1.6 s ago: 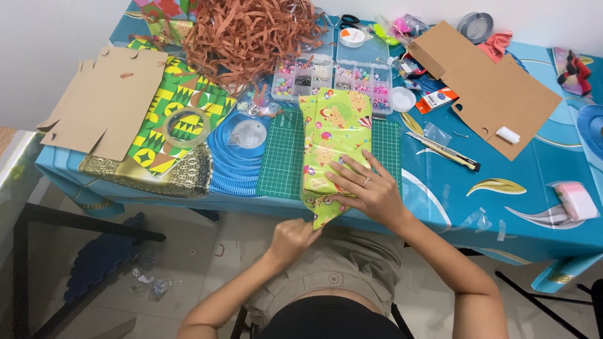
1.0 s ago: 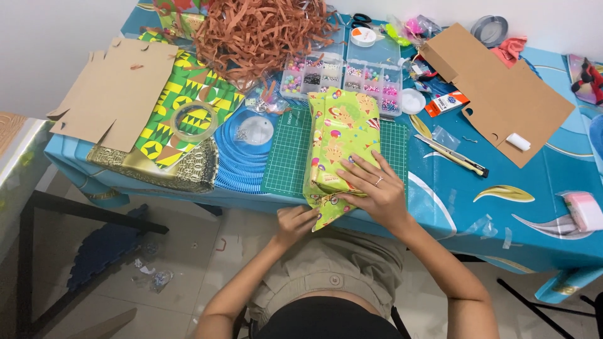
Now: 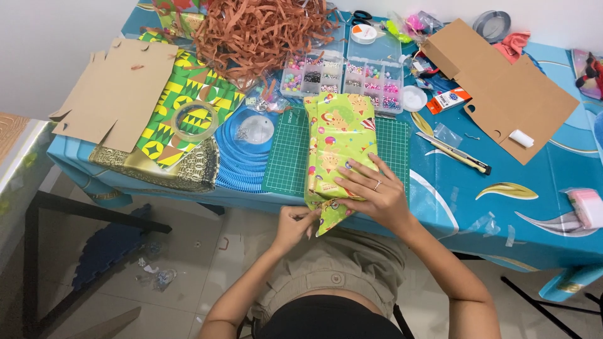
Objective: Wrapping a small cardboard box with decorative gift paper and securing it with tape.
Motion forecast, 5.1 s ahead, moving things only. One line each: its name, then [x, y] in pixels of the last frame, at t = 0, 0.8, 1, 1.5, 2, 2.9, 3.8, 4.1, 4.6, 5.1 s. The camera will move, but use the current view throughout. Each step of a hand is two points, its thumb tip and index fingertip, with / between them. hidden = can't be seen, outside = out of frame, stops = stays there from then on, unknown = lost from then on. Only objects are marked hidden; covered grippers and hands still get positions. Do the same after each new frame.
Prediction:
left hand: [323, 209]/[317, 227] [322, 214]/[315, 219] [307, 204]/[297, 210] [310, 208]/[304, 219] [313, 205]/[305, 219] [314, 201]/[316, 209] [320, 221]/[313, 224] [322, 220]/[314, 224] [319, 206]/[329, 205] [326, 218]/[323, 202]
right hand: [335, 197]/[334, 181] [327, 214]/[319, 192] [328, 227]/[318, 192] [320, 211]/[320, 182] [317, 208]/[316, 180] [325, 207]/[314, 182] [326, 208]/[334, 202] [326, 217]/[333, 209] [335, 237]/[341, 228] [323, 206]/[322, 197]

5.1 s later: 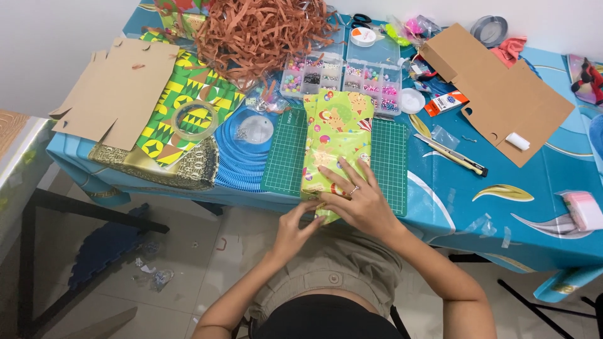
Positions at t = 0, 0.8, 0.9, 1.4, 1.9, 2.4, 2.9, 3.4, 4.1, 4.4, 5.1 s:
left hand: [324, 218]/[321, 202] [321, 219]/[311, 204] [323, 219]/[312, 205] [313, 213]/[302, 211] [335, 216]/[333, 220] [331, 213]/[328, 220] [327, 225]/[297, 216] [326, 213]/[324, 212] [324, 211]/[322, 224] [324, 216]/[303, 209] [312, 198]/[298, 220]
right hand: [321, 205]/[321, 196] [321, 200]/[318, 178] [319, 199]/[318, 176] [317, 196]/[322, 173] [319, 195]/[322, 176] [316, 196]/[321, 173] [316, 194]/[320, 173] [316, 194]/[319, 173] [317, 190]/[319, 172] stops

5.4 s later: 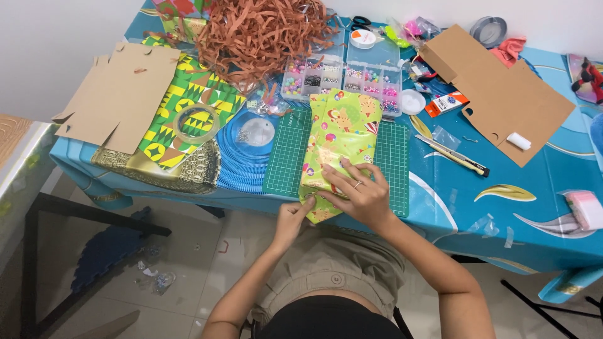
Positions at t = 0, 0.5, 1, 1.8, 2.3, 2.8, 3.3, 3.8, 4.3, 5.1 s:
left hand: [318, 200]/[315, 221] [318, 200]/[325, 215] [333, 209]/[337, 223] [315, 198]/[322, 201] [318, 195]/[329, 197] [323, 194]/[332, 193] [331, 198]/[326, 191] [335, 201]/[334, 189] [333, 197]/[320, 198] [331, 196]/[331, 180]
right hand: [321, 187]/[322, 174] [323, 187]/[323, 175] [323, 187]/[325, 175] [323, 185]/[325, 172] [324, 201]/[325, 175] [338, 201]/[341, 196] [340, 198]/[346, 194] [341, 201]/[350, 200] [341, 198]/[346, 196] [338, 188]/[341, 191]

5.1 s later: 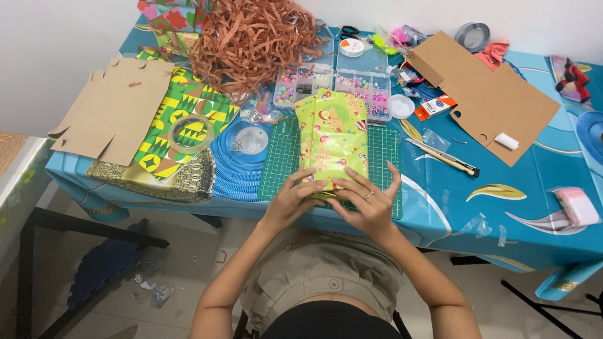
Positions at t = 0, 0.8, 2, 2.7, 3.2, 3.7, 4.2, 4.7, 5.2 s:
box in lime green gift paper: [334, 148] [329, 150] [323, 152] stops
left hand: [326, 201]/[325, 185] [304, 208]/[302, 202] [308, 210]/[290, 207] [326, 196]/[327, 195] [328, 197]/[325, 195] [327, 211]/[311, 172] [306, 182]/[314, 175] [312, 189]/[321, 186] [313, 185]/[314, 179]
right hand: [331, 192]/[335, 196] [327, 205]/[336, 205] [323, 201]/[334, 201] [329, 193]/[336, 188] [343, 198]/[335, 194] [328, 202]/[320, 187] [322, 229]/[328, 207] [325, 203]/[324, 199] [316, 207]/[323, 199]

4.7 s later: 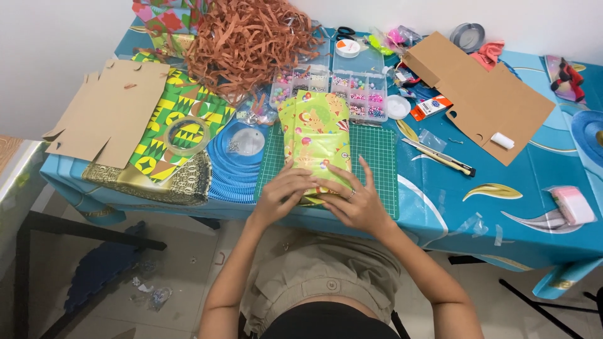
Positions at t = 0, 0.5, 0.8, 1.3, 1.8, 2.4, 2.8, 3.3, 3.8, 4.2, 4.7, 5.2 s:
roll of clear tape: [187, 135] [187, 135] [187, 135] [187, 135] [187, 135] [187, 135] [186, 133] [175, 142] [298, 204] [332, 237] [320, 240] [318, 222]
left hand: [308, 189]/[318, 186] [309, 184]/[310, 178] [307, 188]/[314, 183] [317, 194]/[314, 184] [314, 188]/[312, 183] [316, 194]/[312, 180] [186, 149]/[179, 141] [174, 144]/[171, 149] [247, 206]/[270, 194] [304, 255]/[322, 252] [284, 256]/[310, 268] [271, 223]/[292, 241]
right hand: [321, 203]/[321, 198] [313, 206]/[320, 199] [314, 195]/[318, 197] [314, 193]/[317, 195] [317, 186]/[330, 176] [314, 193]/[321, 185] [311, 231]/[314, 207] [327, 220]/[332, 204] [332, 206]/[343, 172] [348, 206]/[349, 204] [336, 241]/[350, 239] [331, 238]/[360, 209]

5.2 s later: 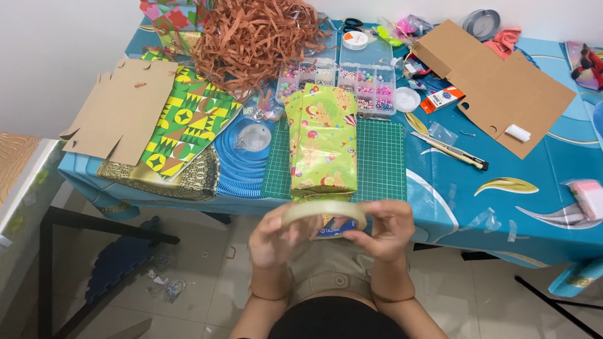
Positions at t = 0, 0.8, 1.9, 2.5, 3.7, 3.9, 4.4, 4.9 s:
roll of clear tape: [324, 218] [321, 215] [341, 241] [344, 234] [344, 241] [347, 241] [347, 241] [350, 229]
left hand: [278, 220]/[299, 237] [272, 197]/[286, 226] [314, 243]/[321, 247] [327, 244]/[335, 254] [317, 249]/[324, 257] [321, 251]/[325, 262] [344, 257]/[349, 272] [346, 252]/[336, 262]
right hand: [338, 234]/[368, 205] [347, 245]/[376, 220] [348, 250]/[382, 229] [348, 239]/[365, 225] [359, 249]/[362, 257] [360, 249]/[360, 258] [362, 239]/[358, 235] [370, 234]/[360, 233]

